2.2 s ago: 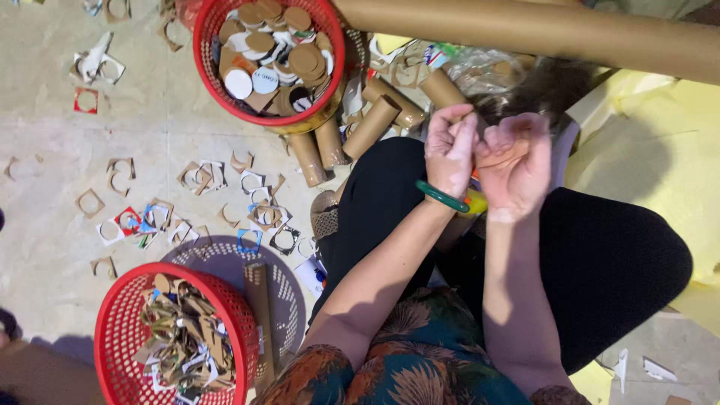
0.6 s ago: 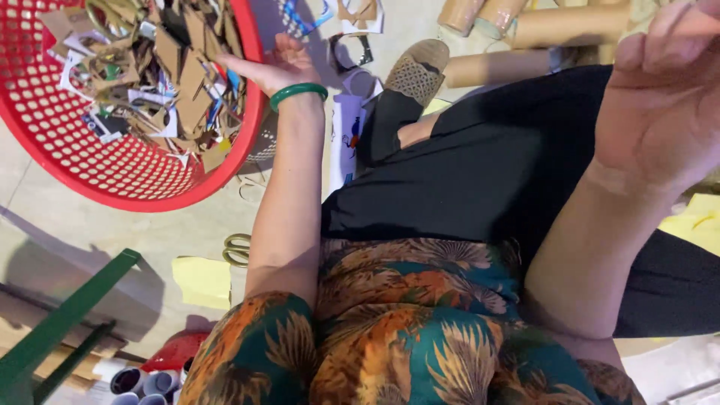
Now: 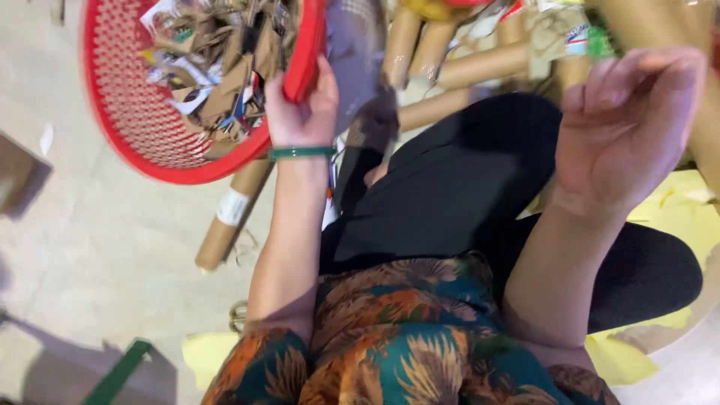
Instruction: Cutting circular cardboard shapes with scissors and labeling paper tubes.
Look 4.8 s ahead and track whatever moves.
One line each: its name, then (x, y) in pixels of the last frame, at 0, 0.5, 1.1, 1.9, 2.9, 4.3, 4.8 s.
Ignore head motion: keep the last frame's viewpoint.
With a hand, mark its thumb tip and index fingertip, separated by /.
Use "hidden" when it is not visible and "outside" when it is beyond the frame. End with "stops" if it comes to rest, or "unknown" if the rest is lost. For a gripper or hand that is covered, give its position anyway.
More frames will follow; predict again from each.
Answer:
large red basket of cardboard scraps: (205, 62) outside outside outside outside outside outside
gold-handled scissors: (208, 34) (208, 34) (208, 34) (208, 34) outside outside outside
left hand: (280, 69)/(299, 54) (532, 60)/(546, 52) (421, 38)/(405, 12) (472, 111)/(475, 70) outside (486, 96)/(488, 77) outside
right hand: (653, 98)/(612, 112) outside (642, 32)/outside outside outside (690, 7)/outside outside

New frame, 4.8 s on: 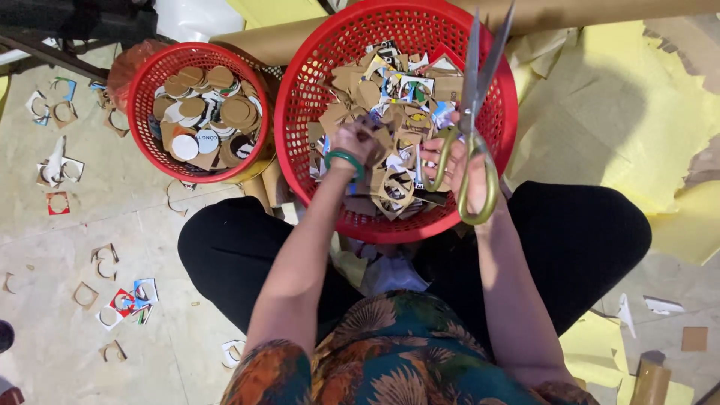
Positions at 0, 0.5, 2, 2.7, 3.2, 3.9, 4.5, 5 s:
gold-handled scissors: (467, 121) (417, 157) (402, 157) stops
brown cardboard piece: (377, 141) (376, 122) (350, 132) (346, 128) (344, 127) (351, 135) stops
left hand: (369, 145)/(362, 131) (376, 130)/(358, 114) (363, 144)/(356, 114) (354, 126)/(335, 108) (358, 124)/(346, 103) (368, 139)/(361, 116) (369, 139)/(366, 116) (367, 143)/(366, 129)
right hand: (484, 151)/(454, 116) (425, 206)/(402, 170) (415, 213)/(393, 171) (408, 214)/(389, 171) (400, 207)/(389, 171) (416, 212)/(387, 167) (406, 212)/(386, 172) (420, 214)/(398, 165)

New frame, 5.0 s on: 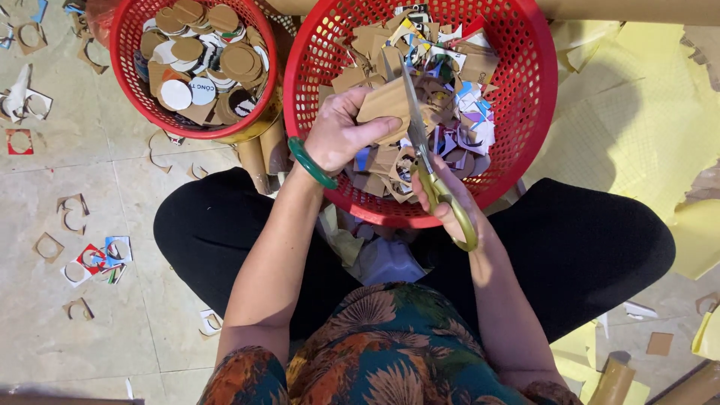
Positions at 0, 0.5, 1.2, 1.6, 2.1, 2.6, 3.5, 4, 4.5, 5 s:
gold-handled scissors: (420, 139) (424, 145) (414, 150) (415, 141) (462, 139) (471, 133) (420, 135) (420, 139) (431, 135) (423, 133)
brown cardboard piece: (385, 110) (389, 126) (378, 129) (377, 113) (290, 54) (199, 51) stops
cardboard piece with green print: hidden hidden hidden hidden hidden hidden (384, 100) (370, 92) (400, 98) (389, 103)
left hand: (394, 125)/(394, 108) (400, 136)/(404, 119) (386, 133)/(391, 121) (374, 116)/(376, 101) (282, 63)/(287, 56) (397, 143)/(403, 118) (382, 107)/(376, 95) (367, 93)/(362, 72) (402, 126)/(400, 99) (387, 103)/(381, 93)
right hand: (447, 211)/(421, 151) (454, 213)/(415, 153) (441, 211)/(412, 164) (434, 207)/(414, 157) (469, 157)/(437, 147) (486, 168)/(451, 139) (432, 204)/(420, 145) (424, 193)/(411, 155) (454, 188)/(414, 139) (431, 199)/(424, 140)

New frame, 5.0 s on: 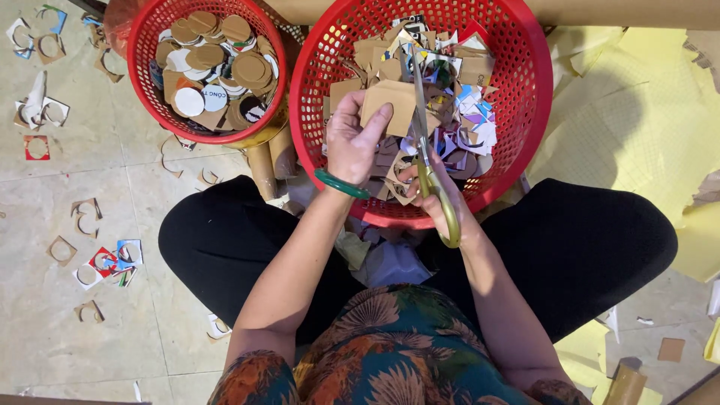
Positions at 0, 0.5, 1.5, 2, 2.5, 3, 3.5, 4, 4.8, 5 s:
cardboard piece with green print: (388, 108) (378, 106) (384, 106) (385, 106) (381, 106) (381, 107) (372, 119) (371, 106) (375, 115) (366, 105)
left hand: (386, 108)/(380, 98) (378, 106)/(375, 90) (384, 109)/(380, 99) (390, 110)/(385, 94) (391, 113)/(389, 92) (394, 112)/(391, 89) (390, 126)/(393, 103) (386, 115)/(387, 98) (381, 117)/(381, 88) (370, 107)/(364, 86)
right hand: (430, 202)/(423, 144) (430, 199)/(419, 156) (429, 203)/(423, 146) (438, 199)/(412, 151) (441, 209)/(424, 147) (441, 204)/(414, 149) (451, 210)/(421, 155) (440, 204)/(419, 147) (446, 196)/(418, 155) (453, 188)/(416, 156)

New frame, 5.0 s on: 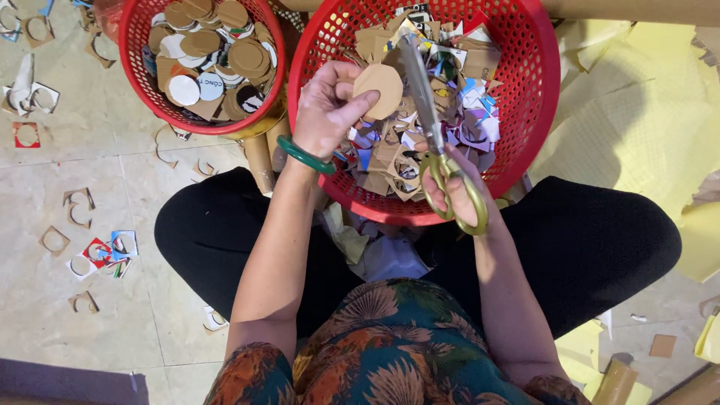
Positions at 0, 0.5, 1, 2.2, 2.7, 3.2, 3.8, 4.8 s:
gold-handled scissors: (433, 130) (461, 123) (461, 120) (438, 124) (441, 122) (433, 129) (433, 123) (434, 129)
cardboard piece with green print: (378, 91) (178, 67) stops
cardboard piece with black side: hidden hidden (380, 134) (409, 98) (410, 90) (392, 88) (394, 92) (396, 106)
left hand: (374, 97)/(368, 74) (356, 90)/(351, 75) (378, 133)/(370, 116) (381, 92)/(382, 89) (401, 103)/(402, 87) (389, 93)/(379, 71) (391, 98)/(384, 75) (393, 108)/(381, 89)
right hand: (459, 181)/(420, 148) (488, 160)/(441, 132) (484, 156)/(442, 131) (455, 166)/(424, 131) (464, 172)/(426, 125) (430, 192)/(437, 129) (426, 180)/(437, 123) (456, 195)/(435, 129)

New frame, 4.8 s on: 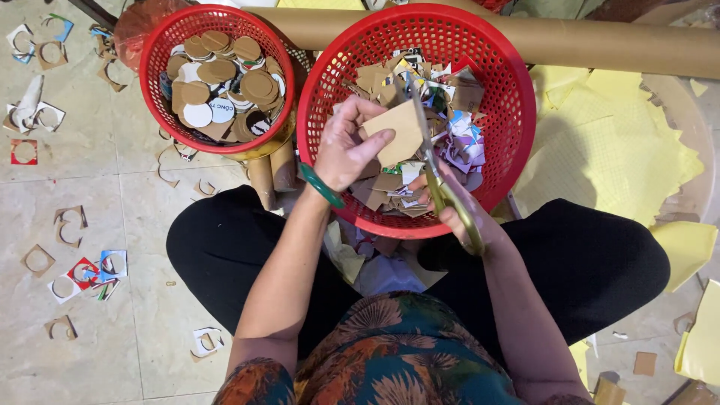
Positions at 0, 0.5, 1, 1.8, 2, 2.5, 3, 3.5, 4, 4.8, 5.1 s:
gold-handled scissors: (429, 154) (422, 158) (419, 160) (422, 160) (426, 159) (424, 159) (423, 162) (424, 160) (439, 154) stops
cardboard piece with black side: (394, 133) (382, 127) (380, 125) (382, 132) (393, 138) (386, 129) (383, 130) (384, 127) (358, 109) (209, 36) (209, 36)
cardboard square with blue side: hidden hidden hidden hidden hidden hidden hidden hidden (381, 129) (381, 122) (382, 104)
left hand: (391, 135)/(380, 117) (376, 117)/(367, 103) (369, 102)/(360, 101) (390, 134)/(391, 124) (401, 145)/(402, 134) (388, 135)/(384, 115) (382, 130)/(379, 114) (374, 121)/(367, 112) (341, 106)/(338, 101) (374, 137)/(381, 107) (365, 95)/(374, 92)
right hand: (450, 212)/(428, 155) (432, 214)/(428, 167) (421, 206)/(415, 174) (442, 215)/(419, 174) (454, 214)/(422, 166) (456, 213)/(413, 169) (441, 175)/(414, 176) (429, 192)/(414, 180) (464, 188)/(423, 169) (462, 178)/(433, 165) (453, 194)/(432, 151)

